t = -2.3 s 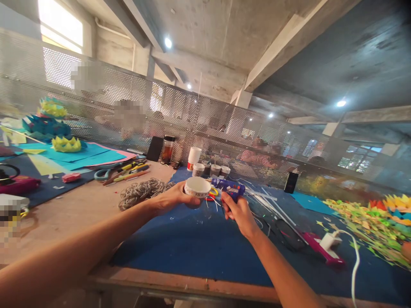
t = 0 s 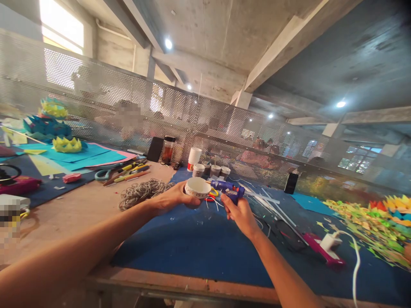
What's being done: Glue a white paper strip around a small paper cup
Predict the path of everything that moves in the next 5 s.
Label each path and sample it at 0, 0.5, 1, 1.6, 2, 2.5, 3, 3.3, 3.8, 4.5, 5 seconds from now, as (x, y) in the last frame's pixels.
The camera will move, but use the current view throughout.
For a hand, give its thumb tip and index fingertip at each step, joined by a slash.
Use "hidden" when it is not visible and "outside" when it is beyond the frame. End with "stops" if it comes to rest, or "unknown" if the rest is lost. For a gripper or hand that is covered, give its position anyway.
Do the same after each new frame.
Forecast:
left hand: (201, 204)/(207, 192) (200, 203)/(207, 187) (201, 202)/(207, 190) (201, 203)/(206, 186) (201, 203)/(205, 186) (201, 203)/(205, 187) (198, 197)/(202, 181) (198, 202)/(205, 185) stops
right hand: (222, 195)/(225, 209) (222, 195)/(224, 209) (226, 192)/(225, 203) (224, 194)/(227, 209) (224, 195)/(228, 210) (223, 196)/(225, 207) (228, 192)/(231, 206) (227, 190)/(230, 204) (228, 191)/(237, 207) stops

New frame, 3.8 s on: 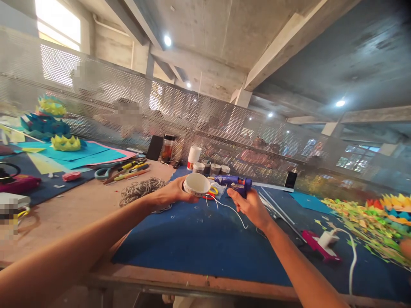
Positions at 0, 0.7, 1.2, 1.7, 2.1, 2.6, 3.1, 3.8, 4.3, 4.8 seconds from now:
left hand: (199, 202)/(205, 185) (199, 203)/(205, 186) (200, 202)/(205, 185) (200, 201)/(205, 185) (199, 203)/(207, 187) (200, 203)/(208, 187) (200, 205)/(207, 186) (199, 207)/(208, 193) (200, 204)/(209, 186) (201, 201)/(207, 183)
right hand: (229, 190)/(236, 205) (226, 191)/(235, 205) (226, 193)/(234, 206) (227, 194)/(232, 208) (226, 190)/(231, 204) (226, 190)/(227, 200) (226, 193)/(230, 204) (228, 192)/(232, 205) (226, 193)/(228, 202) (226, 193)/(232, 206)

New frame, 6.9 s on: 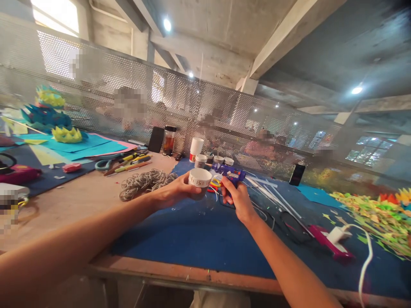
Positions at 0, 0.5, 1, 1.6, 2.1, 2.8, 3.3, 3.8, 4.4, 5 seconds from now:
right hand: (223, 177)/(220, 188) (224, 178)/(221, 189) (224, 179)/(223, 191) (224, 179)/(223, 190) (223, 180)/(224, 192) (223, 182)/(230, 197) (223, 182)/(230, 198) (223, 183)/(230, 198) (224, 183)/(229, 197) (225, 185)/(232, 200)

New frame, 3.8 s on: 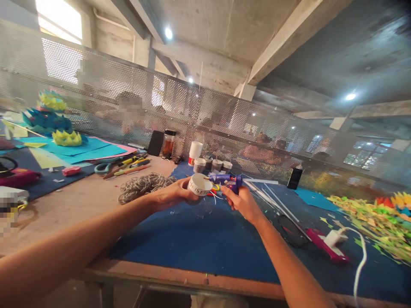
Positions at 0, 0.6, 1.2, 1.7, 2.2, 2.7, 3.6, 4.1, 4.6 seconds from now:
blue hot glue gun: (228, 181) (228, 180) (229, 181) (234, 181) (237, 177) (235, 179) stops
right hand: (222, 186)/(228, 201) (222, 187)/(227, 200) (223, 188)/(230, 204) (226, 189)/(230, 202) (229, 183)/(231, 197) (230, 186)/(241, 205) (229, 186)/(240, 202) (229, 188)/(239, 201) (229, 190)/(240, 206)

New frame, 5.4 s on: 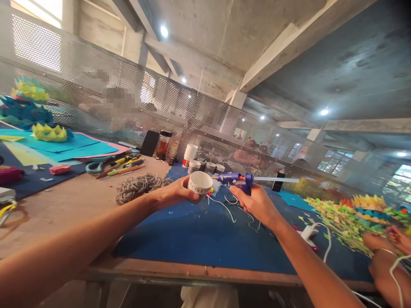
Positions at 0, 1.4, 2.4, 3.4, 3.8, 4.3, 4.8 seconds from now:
blue hot glue gun: (237, 180) (240, 181) (230, 187) (231, 187) (229, 189) (236, 181) (233, 186)
right hand: (232, 187)/(240, 202) (232, 187)/(231, 198) (222, 191)/(222, 206) (223, 192)/(220, 204) (221, 193)/(221, 208) (231, 184)/(226, 195) (226, 191)/(222, 201)

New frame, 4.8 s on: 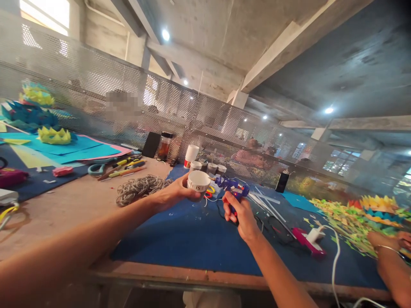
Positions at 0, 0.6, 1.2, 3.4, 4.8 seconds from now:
small paper cup with white strip: (198, 183) (199, 186) (202, 189) (200, 191) (200, 193)
blue hot glue gun: (234, 187) (236, 184) (229, 183) (224, 185) (223, 188)
left hand: (201, 196)/(206, 180) (201, 198)/(207, 186) (200, 194)/(210, 186) (199, 199)/(207, 188) (200, 200)/(206, 190)
right hand: (227, 192)/(223, 203) (229, 185)/(224, 195) (222, 182)/(217, 188) (221, 186)/(219, 197) (220, 192)/(220, 200)

